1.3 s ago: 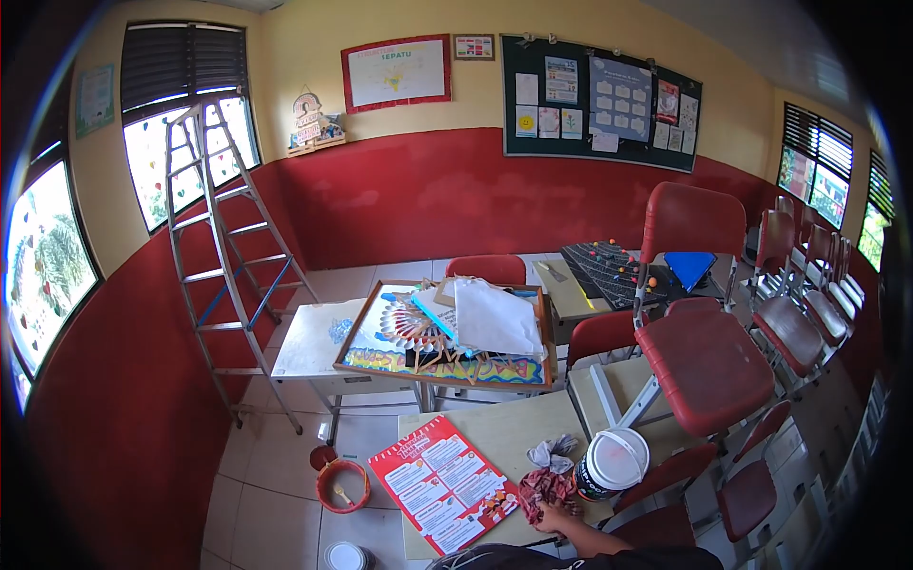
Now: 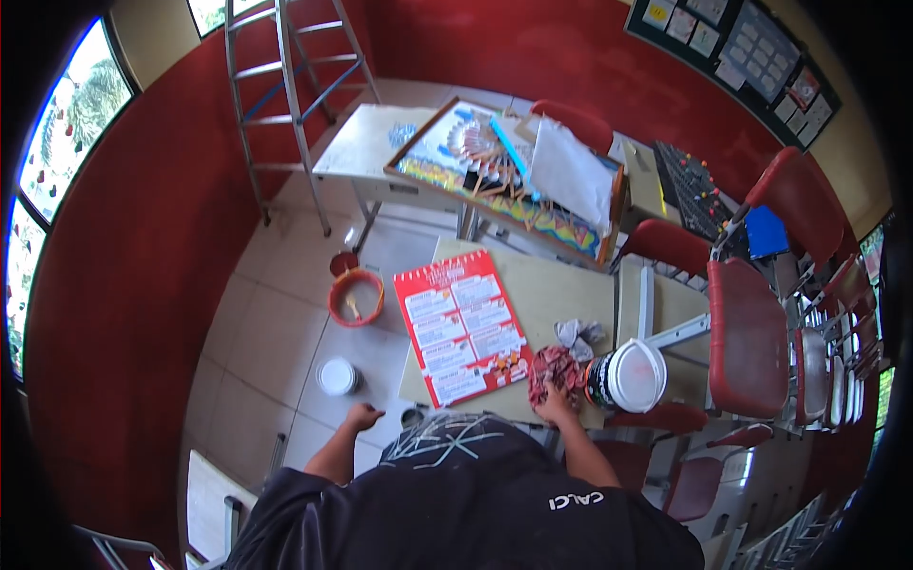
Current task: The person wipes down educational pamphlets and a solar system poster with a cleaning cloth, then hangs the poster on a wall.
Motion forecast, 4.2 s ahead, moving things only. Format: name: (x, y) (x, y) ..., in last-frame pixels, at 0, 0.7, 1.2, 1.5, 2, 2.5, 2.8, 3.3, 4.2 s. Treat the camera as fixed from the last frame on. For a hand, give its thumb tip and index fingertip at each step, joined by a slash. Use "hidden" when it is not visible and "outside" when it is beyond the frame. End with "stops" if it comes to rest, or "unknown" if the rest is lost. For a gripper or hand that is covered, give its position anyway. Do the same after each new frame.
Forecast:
white-grey cleaning cloth: (579, 336) (574, 330) (563, 308) (456, 377) (532, 315) (474, 260) (428, 322) (489, 251) (415, 287)
left hand: (385, 412)/(374, 415) (405, 390)/(397, 390) (424, 338)/(415, 340) (422, 338)/(413, 337) (434, 341)/(413, 327) (466, 359)/(439, 334) stops
right hand: (535, 408)/(548, 380) (564, 341)/(578, 326) (556, 313)/(565, 304) (442, 394)/(433, 385) (524, 319)/(532, 308) (477, 261)/(481, 248) (433, 303)/(435, 294) (479, 243)/(487, 234) (414, 288)/(408, 274)

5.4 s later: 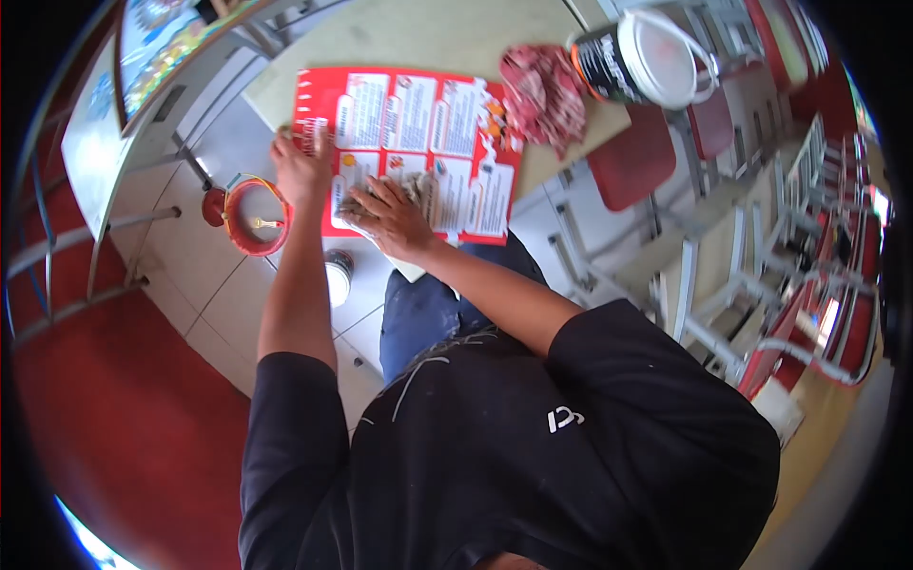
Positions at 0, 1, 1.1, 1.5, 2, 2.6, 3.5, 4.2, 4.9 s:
red educational poster with brown backing: (407, 152) (406, 180) (408, 183) (412, 179) (405, 182) (410, 178) (418, 171) (423, 215) (474, 331)
white-grey cleaning cloth: (388, 199) (476, 106) (494, 76) (360, 177) (381, 231) (330, 210) (501, 173) (605, 291) (603, 273)
left hand: (327, 129)/(281, 127) (312, 198)/(313, 212) (308, 200)/(314, 213) (300, 203)/(319, 209) (273, 214)/(319, 202) (269, 223)/(317, 199) (313, 200)/(317, 212) (327, 284)/(331, 247) (335, 304)/(220, 242)
right hand: (379, 221)/(354, 214) (471, 132)/(465, 116) (484, 97)/(485, 79) (377, 184)/(367, 173) (373, 244)/(361, 239) (333, 222)/(310, 215) (495, 203)/(493, 187) (603, 289)/(611, 279) (610, 273)/(618, 262)

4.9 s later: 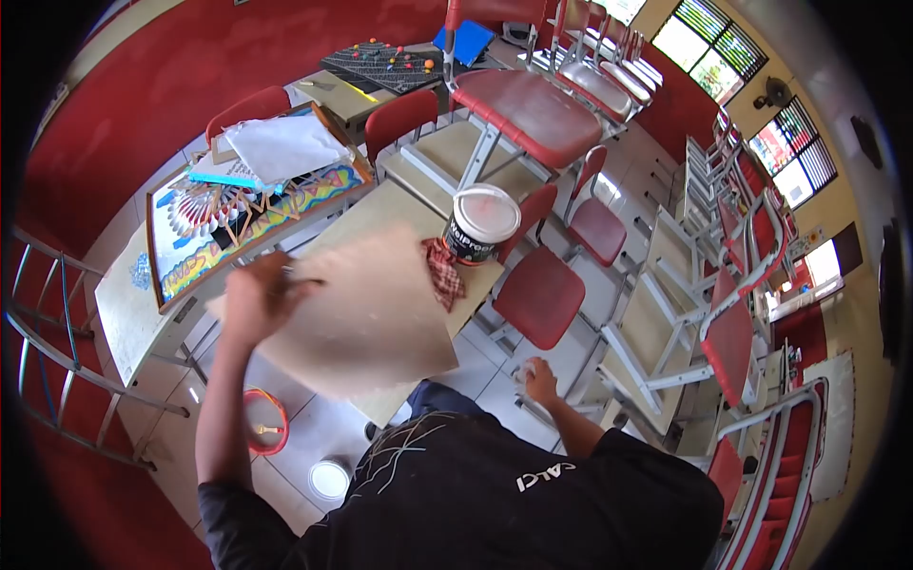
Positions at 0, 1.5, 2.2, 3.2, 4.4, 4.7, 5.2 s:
red educational poster with brown backing: (349, 311) (344, 307) (336, 305) (336, 306) (325, 313) stops
white-grey cleaning cloth: (524, 375) (321, 351) (312, 338) (393, 282) (300, 284) (255, 365) (324, 370)
left hand: (312, 292)/(289, 281) (288, 351)/(297, 358) (290, 354)/(298, 362) (298, 342)/(298, 361) (288, 357)/(286, 357) (289, 364)/(291, 362) (278, 376)/(292, 363)
right hand: (528, 372)/(530, 361) (331, 368)/(324, 364) (315, 351)/(308, 347) (403, 298)/(395, 292) (294, 291)/(292, 283) (248, 354)/(242, 347) (331, 375)/(319, 375)

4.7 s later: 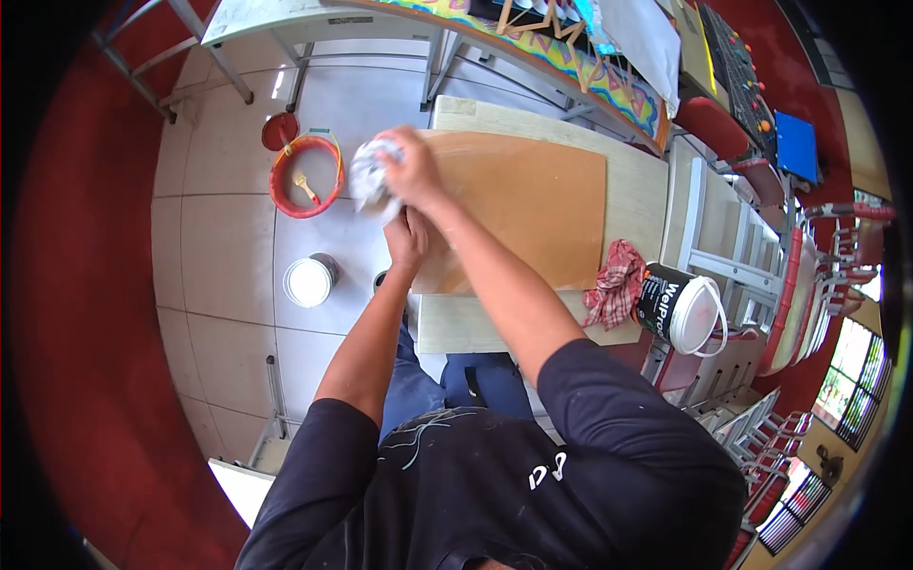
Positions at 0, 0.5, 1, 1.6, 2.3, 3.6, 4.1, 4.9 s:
red educational poster with brown backing: (505, 211) (506, 215) (513, 220) (532, 214) (532, 211) (536, 226) (527, 235) (587, 318)
white-grey cleaning cloth: (374, 175) (438, 257) (472, 227) (479, 270) (495, 149) (559, 274) (613, 299) (595, 332)
left hand: (409, 206)/(412, 203) (383, 205)/(411, 204) (426, 200)/(419, 204) (435, 200)/(426, 202) (434, 201)/(424, 196) (444, 204)/(428, 202) (462, 211)/(432, 184) (498, 417)/(520, 398)
right hand: (380, 154)/(381, 139) (439, 270)/(428, 256) (451, 232)/(450, 221) (464, 278)/(459, 268) (476, 148)/(481, 145) (549, 287)/(563, 274) (619, 285)/(629, 273) (616, 318)/(624, 307)

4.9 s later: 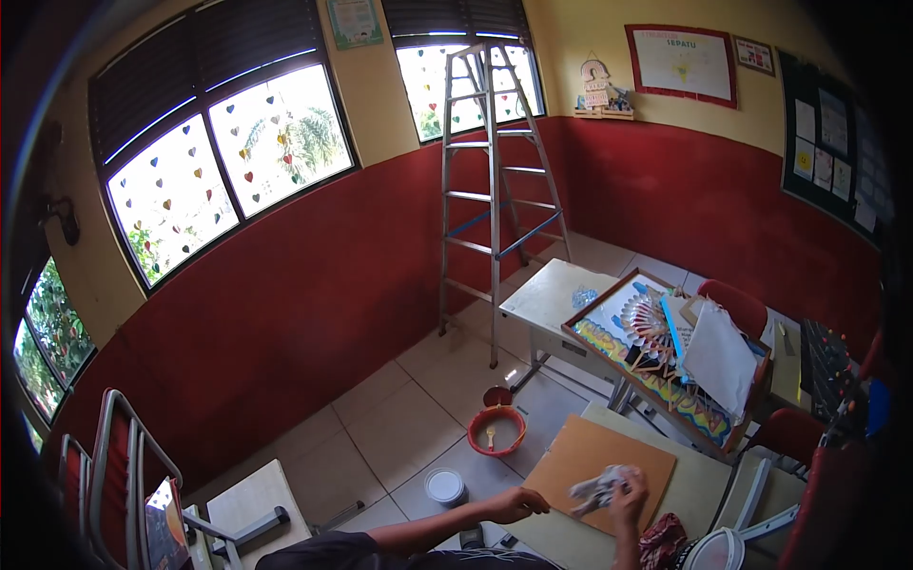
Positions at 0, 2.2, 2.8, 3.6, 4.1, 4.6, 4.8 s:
white-grey cleaning cloth: (602, 489) hidden hidden hidden hidden (631, 472) (631, 472)
left hand: (524, 512)/(543, 509) (373, 490)/(375, 492) (392, 475)/(402, 481) (385, 473)/(393, 478) (367, 451)/(388, 455) (366, 414)/(379, 419) (373, 408)/(384, 413)
right hand: (618, 485)/(622, 475) (440, 456)/(440, 453) (440, 471)/(439, 467) (435, 467)/(430, 465) (431, 460)/(425, 460) (427, 465)/(425, 461) (435, 467)/(431, 465)

